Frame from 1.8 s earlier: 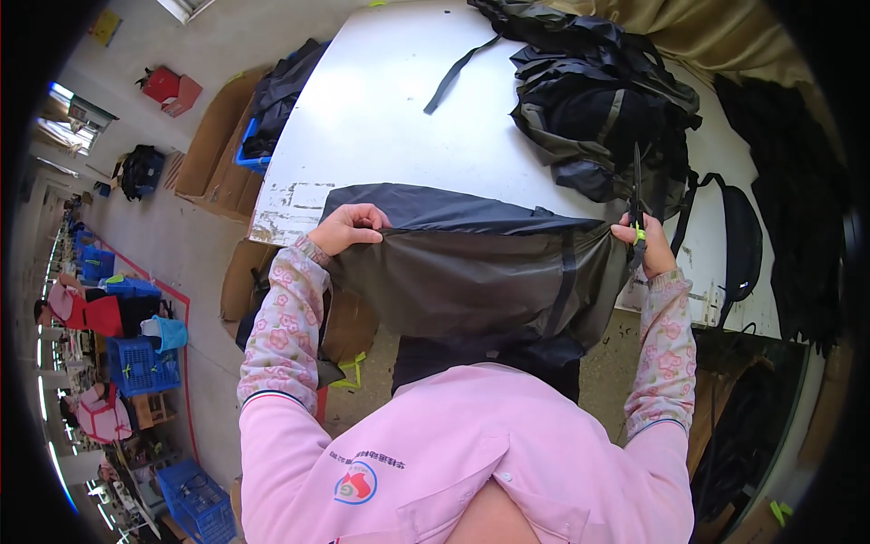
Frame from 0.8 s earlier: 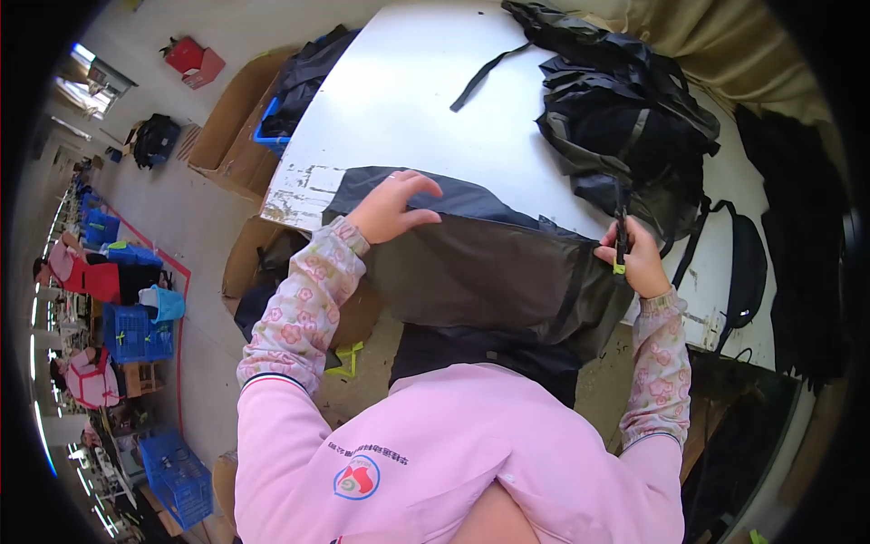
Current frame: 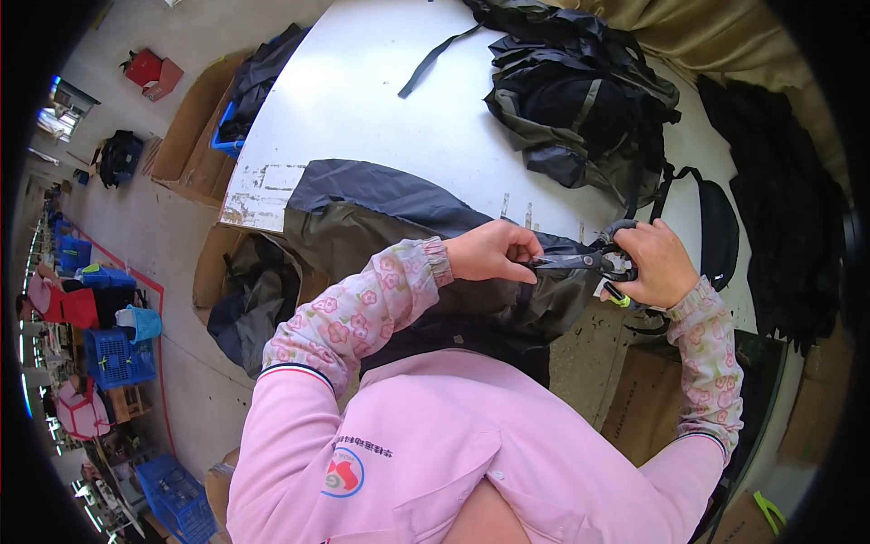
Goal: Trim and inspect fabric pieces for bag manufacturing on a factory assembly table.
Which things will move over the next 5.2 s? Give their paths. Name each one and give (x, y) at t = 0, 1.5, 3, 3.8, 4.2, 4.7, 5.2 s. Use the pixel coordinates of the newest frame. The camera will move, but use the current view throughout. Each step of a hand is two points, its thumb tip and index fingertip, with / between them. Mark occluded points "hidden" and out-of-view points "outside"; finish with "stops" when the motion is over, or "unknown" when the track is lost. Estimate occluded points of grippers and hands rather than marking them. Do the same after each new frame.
black scissors with neon-yellow tag: (593, 258) (582, 265) (564, 280) (576, 286) (584, 290) (567, 287) (566, 267)
olive and black fabric bag piece: (421, 231) (418, 234) (441, 237) (440, 243) (436, 245) (438, 256) (424, 263)
left hand: (532, 282)/(536, 268) (532, 286)/(536, 270) (525, 306)/(530, 287) (527, 306)/(536, 286) (525, 311)/(535, 294) (470, 254)/(475, 242) (357, 297)/(362, 306)
right hand: (609, 291)/(631, 255) (607, 288)/(623, 267) (535, 301)/(557, 283) (590, 316)/(611, 285) (599, 317)/(619, 293) (551, 303)/(565, 289) (548, 282)/(562, 271)

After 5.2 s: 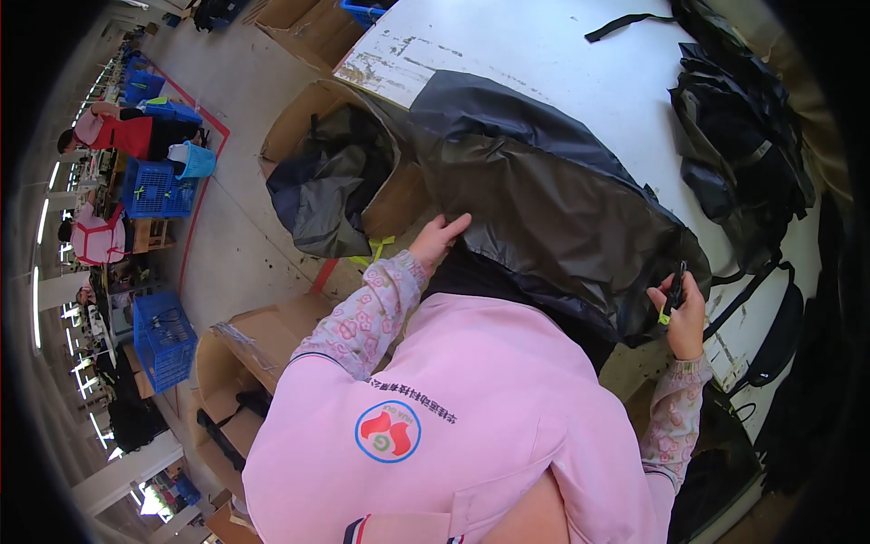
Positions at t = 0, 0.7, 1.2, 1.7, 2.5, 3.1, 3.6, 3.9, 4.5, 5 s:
black scissors with neon-yellow tag: (676, 290) (733, 205) hidden hidden (810, 346) (774, 324) (753, 313) (762, 310) (706, 272) (701, 272)
olive and black fabric bag piece: (544, 211) (275, 152) (328, 172) stops
olive and black fabric bag piece: (741, 156) (739, 155) (831, 177) (814, 271) (684, 271) (687, 276) (638, 260) (578, 227) stops
olive and black fabric bag piece: hidden hidden (755, 64) (571, 36) (687, 85) (698, 93) stops
left hand: (458, 211)/(455, 222) (214, 182)/(209, 188) (621, 179)/(627, 103) (678, 69)/(677, 54) (676, 21)/(655, 0) (580, 216)/(584, 193) (567, 165)/(565, 158) (489, 82)/(486, 74) (551, 170)/(557, 151) (529, 139)/(526, 134)
right hand: (654, 293)/(670, 291) (726, 216)/(741, 217) unknown

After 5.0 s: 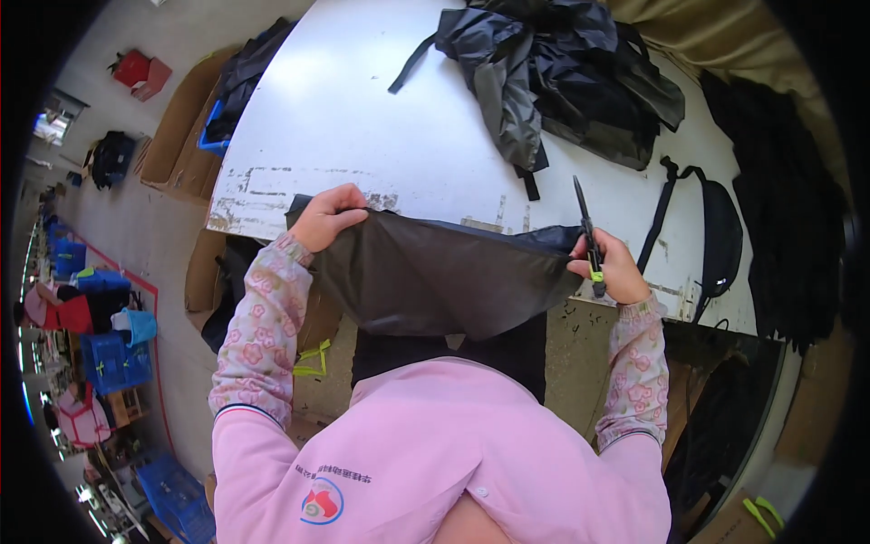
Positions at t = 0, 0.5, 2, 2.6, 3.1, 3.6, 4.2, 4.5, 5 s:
black scissors with neon-yellow tag: (590, 242) (578, 238) (563, 264) (565, 270) (587, 243) (688, 242) (605, 281) (548, 325) (547, 317)
olive and black fabric bag piece: (442, 272) (417, 254) (392, 264) (396, 267) (353, 262) (459, 231) (435, 253) (446, 251) (443, 251)
left hand: (368, 217)/(364, 213) (495, 250)/(486, 212) (494, 282)/(505, 268) (495, 286)/(506, 273) (500, 272)/(508, 259) outside (280, 262)/(268, 256) (373, 200)/(383, 189) (373, 214)/(374, 201)
right hand: (572, 269)/(582, 255) (556, 258)/(569, 246) (584, 295)/(611, 261) (583, 303)/(611, 269) (591, 281)/(604, 249) (663, 218)/(662, 222) (574, 302)/(592, 294) (532, 343)/(550, 323) (527, 331)/(544, 316)

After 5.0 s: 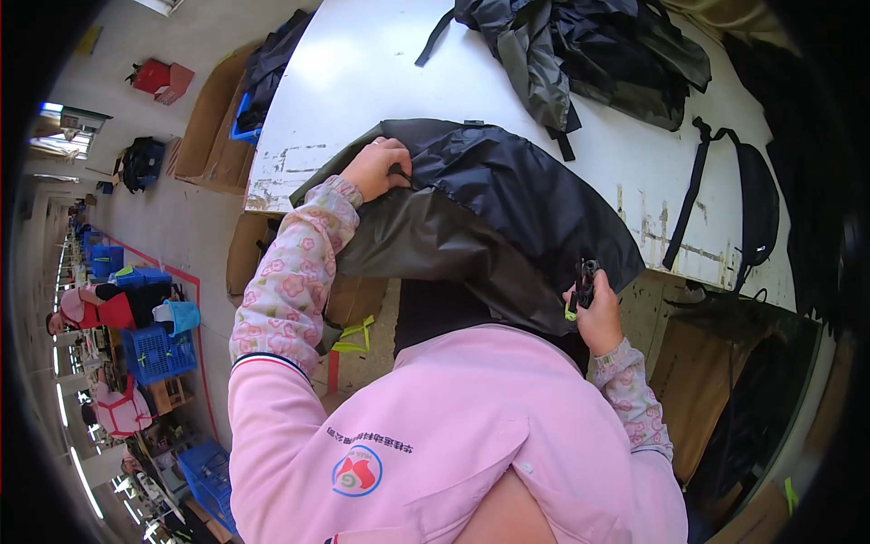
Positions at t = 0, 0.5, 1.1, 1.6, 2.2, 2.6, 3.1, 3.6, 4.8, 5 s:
black scissors with neon-yellow tag: (585, 283) (593, 237) (610, 211) (506, 196) (464, 190) (479, 186) (473, 197) (460, 202) (573, 217) (573, 210)
olive and black fabric bag piece: (476, 218) (463, 222) (474, 242) (449, 235) (438, 241) (443, 242) (447, 244) (454, 246) (473, 246) (471, 238)
left hand: (405, 186)/(405, 173) (365, 175)/(350, 167) (376, 210)/(372, 193) (397, 196)/(393, 184) (410, 208)/(408, 194) (410, 211)/(406, 202) (407, 216)/(408, 194) (414, 230)/(418, 200) (401, 197)/(400, 199) (396, 185)/(395, 188)
right hand: (565, 297)/(581, 282) (571, 268)/(584, 254) (594, 242)/(606, 228) (511, 226)/(543, 190) (480, 227)/(512, 186) (499, 220)/(527, 191) (491, 240)/(527, 199) (480, 250)/(515, 203) (561, 257)/(575, 242) (558, 249)/(573, 234)

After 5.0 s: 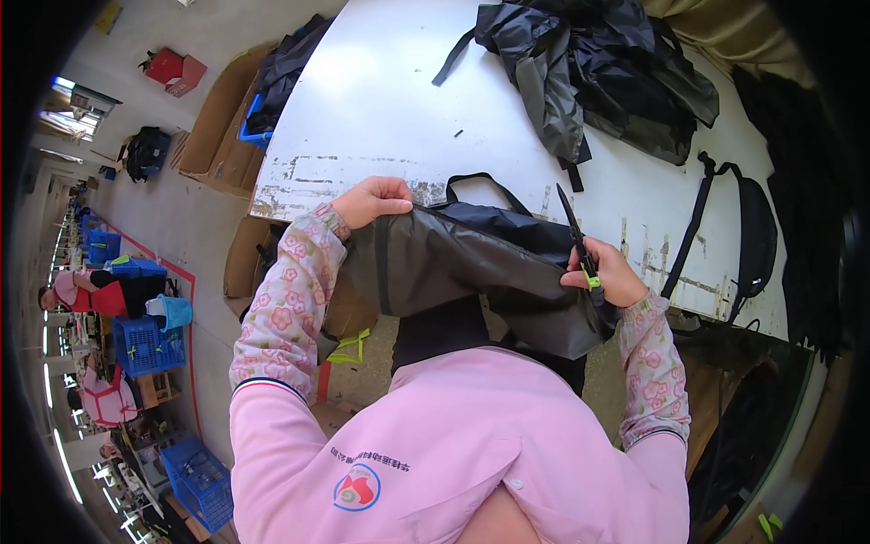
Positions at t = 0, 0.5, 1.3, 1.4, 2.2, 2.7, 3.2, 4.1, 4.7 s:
black scissors with neon-yellow tag: (579, 245) (564, 247) (570, 225) (571, 217) (642, 237) (594, 320) (738, 262) (646, 251) (612, 258)
olive and black fabric bag piece: (476, 265) (433, 271) (263, 290) stops
olive and black fabric bag piece: (544, 82) (544, 82) (544, 82) (544, 82) (566, 140) (553, 232) (545, 212) (491, 247) (510, 257)
left hand: (409, 210)/(407, 212) (380, 212)/(378, 210) (275, 304)/(275, 301) (289, 283)/(289, 277) (579, 290)/(576, 287) (586, 160)/(575, 135) (346, 138)/(350, 118) (348, 172)/(346, 167) (410, 222)/(411, 204)
right hand: (563, 283)/(577, 269) (552, 282)/(561, 269) (548, 242)/(564, 231) (552, 240)/(568, 230) (610, 246)/(622, 242) (569, 339)/(593, 331) (699, 266)/(719, 265) (646, 277)/(657, 259) (612, 285)/(622, 271)

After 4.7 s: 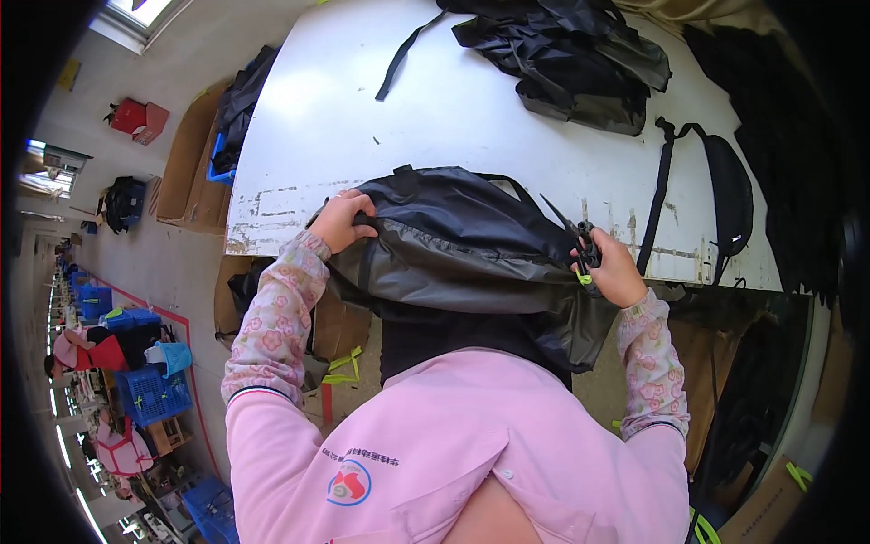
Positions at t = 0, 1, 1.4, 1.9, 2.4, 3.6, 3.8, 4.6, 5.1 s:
black scissors with neon-yellow tag: (578, 237) (453, 212) (425, 213) (476, 203) (581, 236) (584, 231) (560, 216) (558, 232) (611, 252)
olive and black fabric bag piece: (469, 252) (434, 269) (426, 270) (430, 271) (456, 258) (419, 260) (431, 274) (439, 272) (479, 245)
left hand: (372, 233)/(371, 215) (371, 237)/(374, 221) (379, 243)/(383, 227) (374, 244)/(379, 228) (380, 194)/(382, 183) (543, 252)/(543, 234) (505, 239)/(503, 224) (513, 241)/(511, 231) (501, 155)/(491, 142)
right hand: (582, 263)/(590, 248) (471, 243)/(494, 202) (445, 247)/(465, 205) (487, 235)/(513, 206) (574, 265)/(590, 252) (572, 246)/(580, 217) (569, 249)/(586, 210) (577, 260)/(597, 230) (585, 275)/(616, 266)

